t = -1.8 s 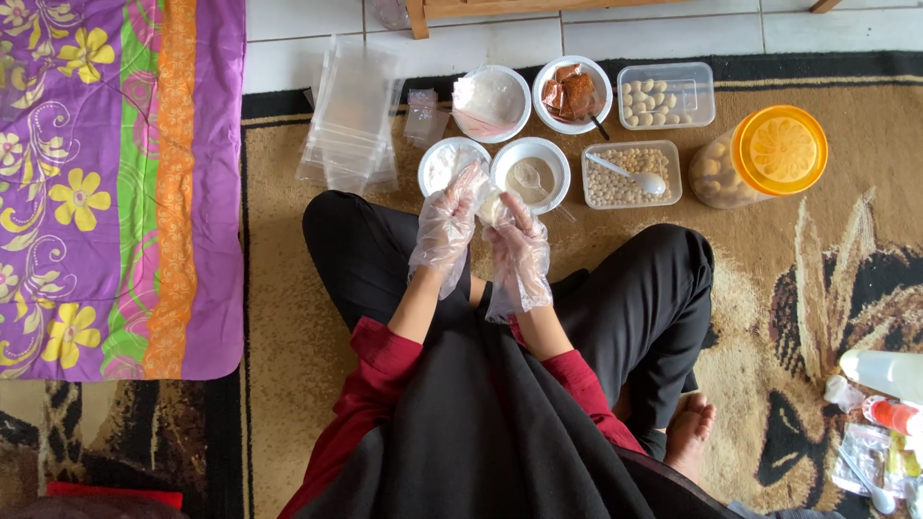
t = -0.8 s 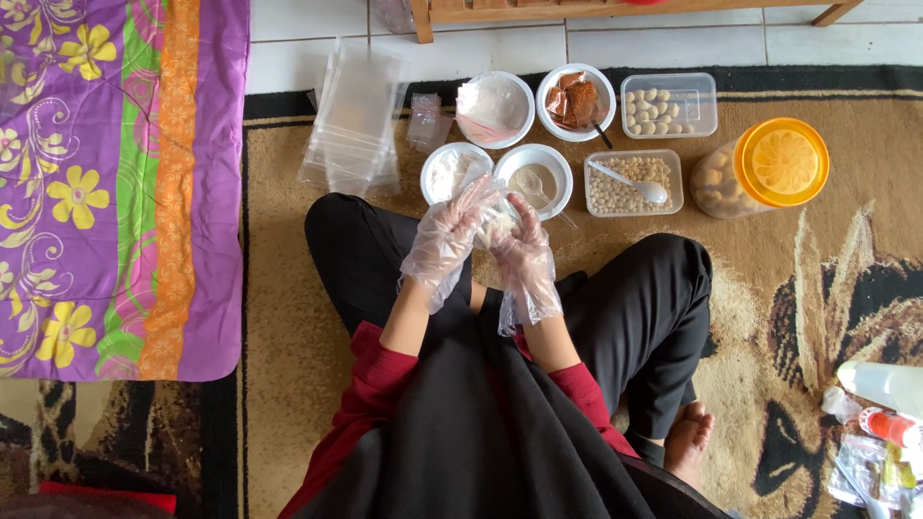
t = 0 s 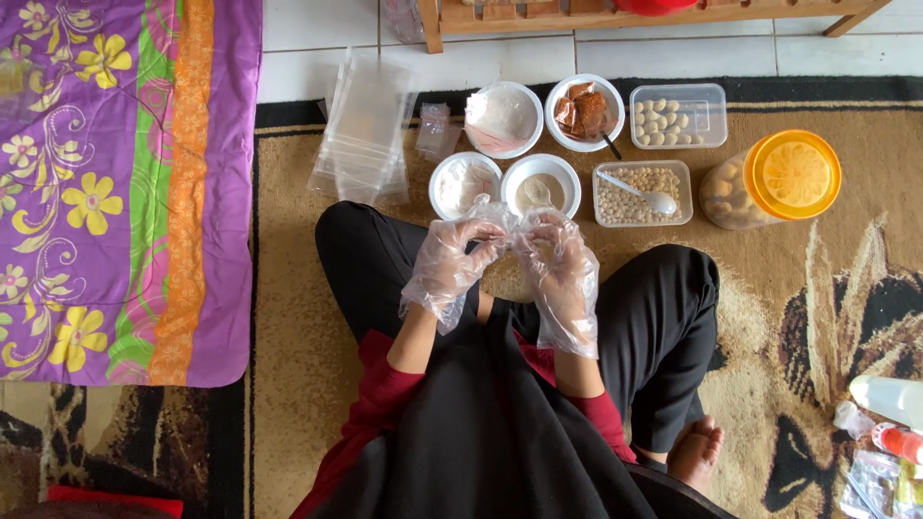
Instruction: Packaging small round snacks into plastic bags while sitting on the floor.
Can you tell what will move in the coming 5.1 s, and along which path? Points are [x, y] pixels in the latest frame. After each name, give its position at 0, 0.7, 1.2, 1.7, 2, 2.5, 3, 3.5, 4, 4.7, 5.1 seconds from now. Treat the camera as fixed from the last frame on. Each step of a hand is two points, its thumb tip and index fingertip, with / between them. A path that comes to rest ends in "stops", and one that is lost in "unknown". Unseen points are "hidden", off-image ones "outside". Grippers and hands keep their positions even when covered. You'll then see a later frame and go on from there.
small bag of pale powder: [508, 236] [512, 248] [511, 251] [521, 260] [525, 258] [528, 260] [514, 260] [518, 248] [511, 246] [507, 269] [493, 214]
left hand: [506, 241]/[503, 233] [501, 245]/[508, 245] [500, 245]/[505, 252] [510, 245]/[499, 244] [514, 255]/[498, 247] [516, 252]/[515, 251] [508, 249]/[504, 219] [516, 237]/[504, 231] [506, 230]/[487, 227] [498, 251]/[494, 248] [473, 190]/[471, 188]
right hand: [509, 242]/[521, 230] [513, 251]/[530, 246] [516, 255]/[528, 248] [534, 251]/[539, 260] [532, 242]/[536, 262] [559, 236]/[549, 227] [529, 247]/[537, 243] [507, 258]/[530, 223] [514, 249]/[531, 215] [514, 258]/[512, 249] [500, 187]/[501, 192]

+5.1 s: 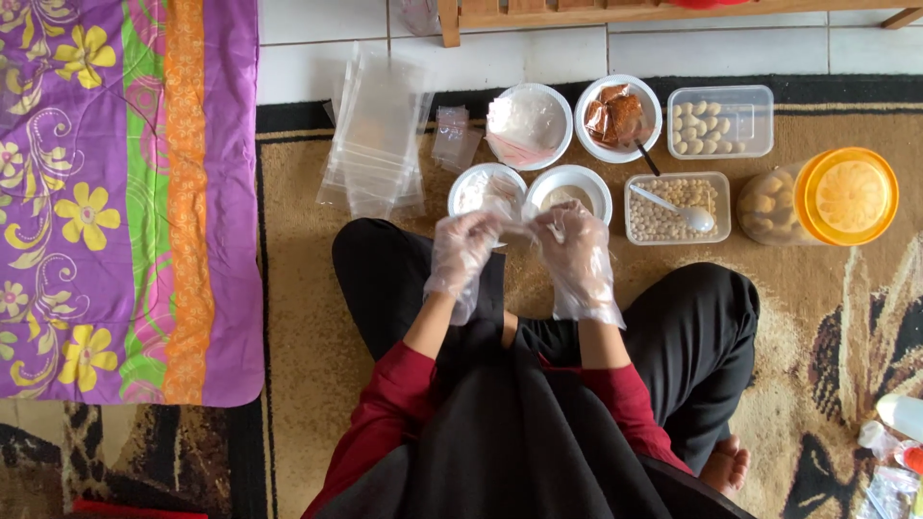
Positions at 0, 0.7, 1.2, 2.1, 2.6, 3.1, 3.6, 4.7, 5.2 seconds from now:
small bag of pale powder: [516, 234] [496, 204] stops
small bag of red chili powder: hidden hidden hidden [649, 112] [590, 245] [592, 257] [567, 292] [561, 304] [571, 317]
left hand: [501, 220]/[499, 218] [495, 236]/[482, 234] [512, 217]/[498, 207] [503, 201]/[507, 181] [553, 255]/[561, 232] [555, 297]/[551, 265] [536, 300]/[548, 283] [558, 297]/[547, 290] [564, 314]/[558, 295]
right hand: [533, 222]/[534, 227] [514, 191]/[519, 191] [598, 166]/[601, 167] [649, 117]/[670, 84] [593, 253]/[603, 181] [615, 282]/[626, 262] [560, 318]/[581, 288] [570, 307]/[576, 303] [589, 298]/[594, 296]

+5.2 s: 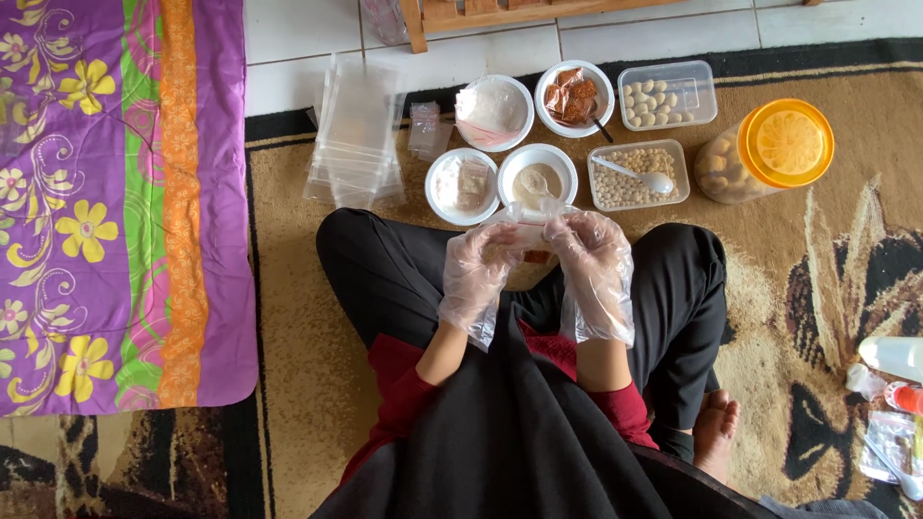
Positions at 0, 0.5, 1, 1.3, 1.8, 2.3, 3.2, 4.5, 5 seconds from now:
small bag of red chili powder: [532, 245] [516, 247] [512, 239] [519, 247] [521, 249] [518, 250] [510, 247] [470, 182] [469, 181]
left hand: [527, 246]/[519, 227] [512, 245]/[502, 229] [503, 235]/[496, 213] [505, 239]/[503, 224] [516, 242]/[504, 235] [515, 237]/[507, 233] [514, 232]/[506, 232] [487, 206]/[475, 174] [486, 211]/[476, 184]
right hand: [544, 220]/[551, 221] [521, 246]/[528, 231] [533, 235]/[535, 231] [532, 235]/[537, 227] [533, 223]/[533, 219] [522, 236]/[533, 228] [511, 244]/[518, 232] [484, 174]/[491, 180] [453, 134]/[453, 126]

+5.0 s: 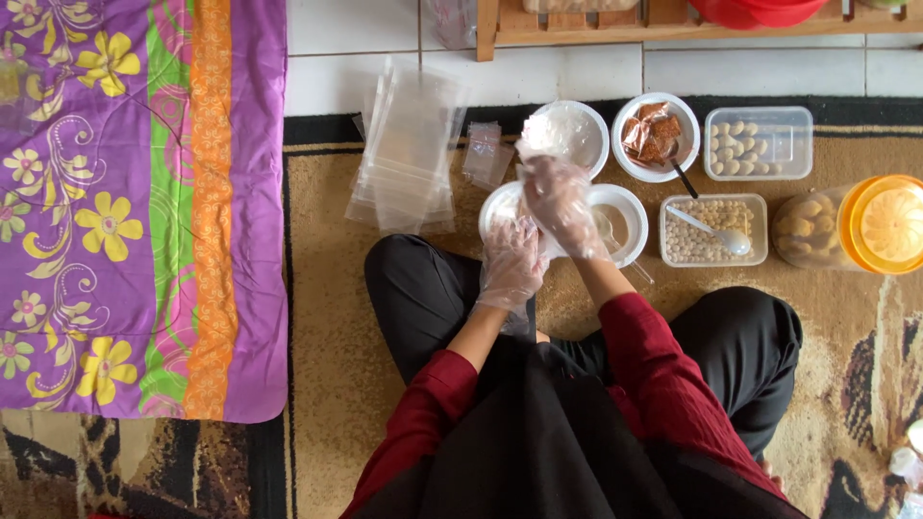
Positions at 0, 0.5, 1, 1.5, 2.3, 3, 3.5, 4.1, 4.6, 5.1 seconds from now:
small clear zip bag: hidden hidden hidden hidden hidden hidden [482, 147] [531, 175] [574, 295] [602, 314]
left hand: [544, 258]/[535, 225] [488, 231]/[484, 214] [482, 223]/[487, 218] [484, 224]/[487, 212] [486, 222]/[489, 210] [491, 220]/[491, 211] [492, 223]/[489, 213] [492, 229]/[480, 203] [604, 342]/[586, 258] [639, 355]/[633, 308]
right hand: [522, 176]/[523, 167] [474, 180]/[479, 156] [465, 150]/[479, 156] [478, 141]/[488, 146] [473, 148]/[480, 150] [475, 142]/[485, 152] [473, 163]/[483, 146] [518, 177]/[529, 169] [580, 304]/[580, 278] [630, 292]/[617, 270]

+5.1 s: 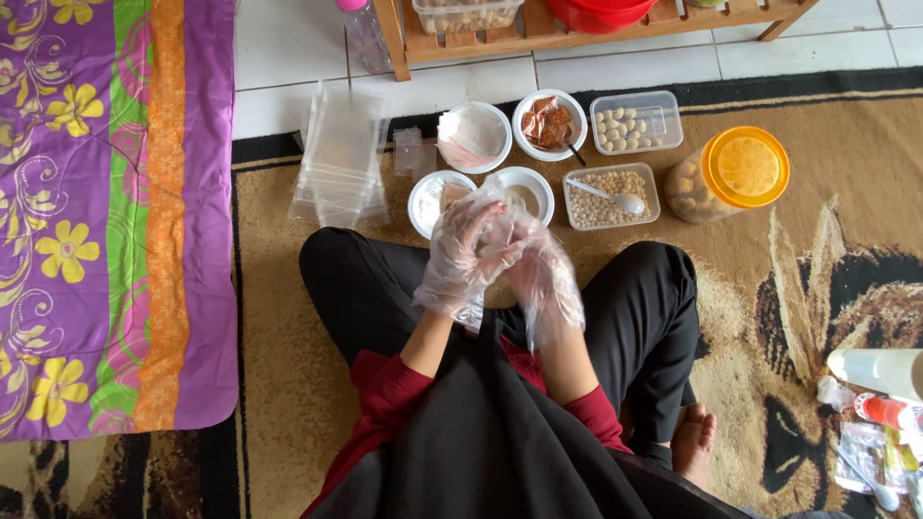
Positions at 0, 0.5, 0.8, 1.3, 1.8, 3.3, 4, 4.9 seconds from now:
small clear zip bag: [499, 234] [494, 244] [502, 240] [514, 243] [522, 241] [501, 226] [509, 230] [561, 199]
white plastic spoon: [613, 198] [624, 189] [618, 170] [573, 242] [562, 240] [619, 196] [705, 162] [639, 182]
clear rectangular container lid: [611, 196] [611, 196] [611, 196] [611, 196] [611, 196] [629, 194] [762, 173] [758, 171]
left hand: [520, 248]/[502, 203] [514, 255]/[495, 216] [525, 251]/[509, 207] [535, 256]/[517, 215] [529, 255]/[518, 216] [516, 235]/[502, 200] [525, 238]/[512, 204] [578, 213]/[573, 176]
right hand: [529, 222]/[518, 208] [601, 193]/[611, 187] [606, 188]/[611, 189] [568, 245]/[584, 237] [559, 242]/[562, 236] [607, 220]/[621, 227] [707, 173]/[711, 178] [667, 176]/[664, 183]

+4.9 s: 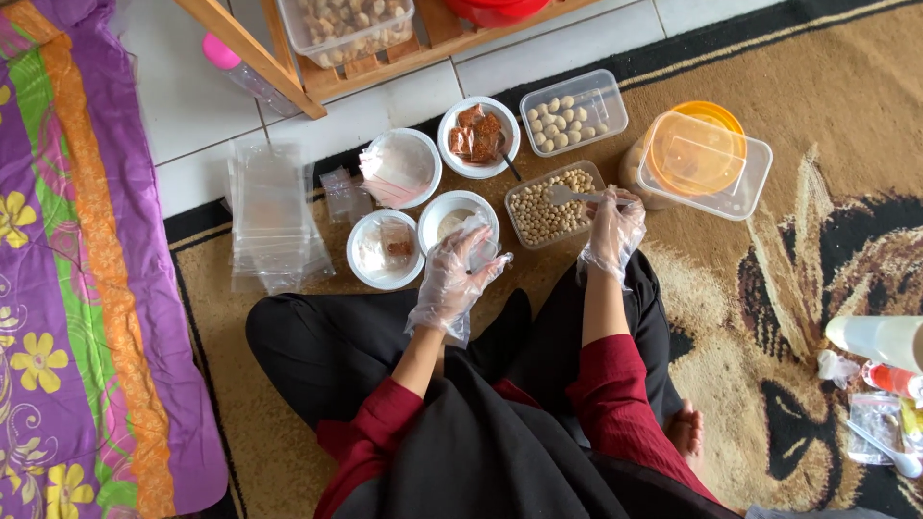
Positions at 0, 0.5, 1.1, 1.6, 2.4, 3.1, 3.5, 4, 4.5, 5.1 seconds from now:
small clear zip bag: [482, 249] [508, 220] [529, 213] [527, 212] [529, 212] [514, 213] stops
left hand: [504, 260]/[489, 224] [527, 231]/[516, 195] [545, 227]/[533, 181] [546, 221]/[532, 178] [546, 221]/[534, 177] [534, 217]/[519, 181] stops
right hand: [607, 186]/[606, 193] [625, 192]/[622, 197] [613, 201]/[617, 205] [619, 205]/[624, 207] [615, 206]/[615, 212] [604, 190]/[601, 196] [592, 190]/[593, 192] [611, 187]/[605, 195] stops

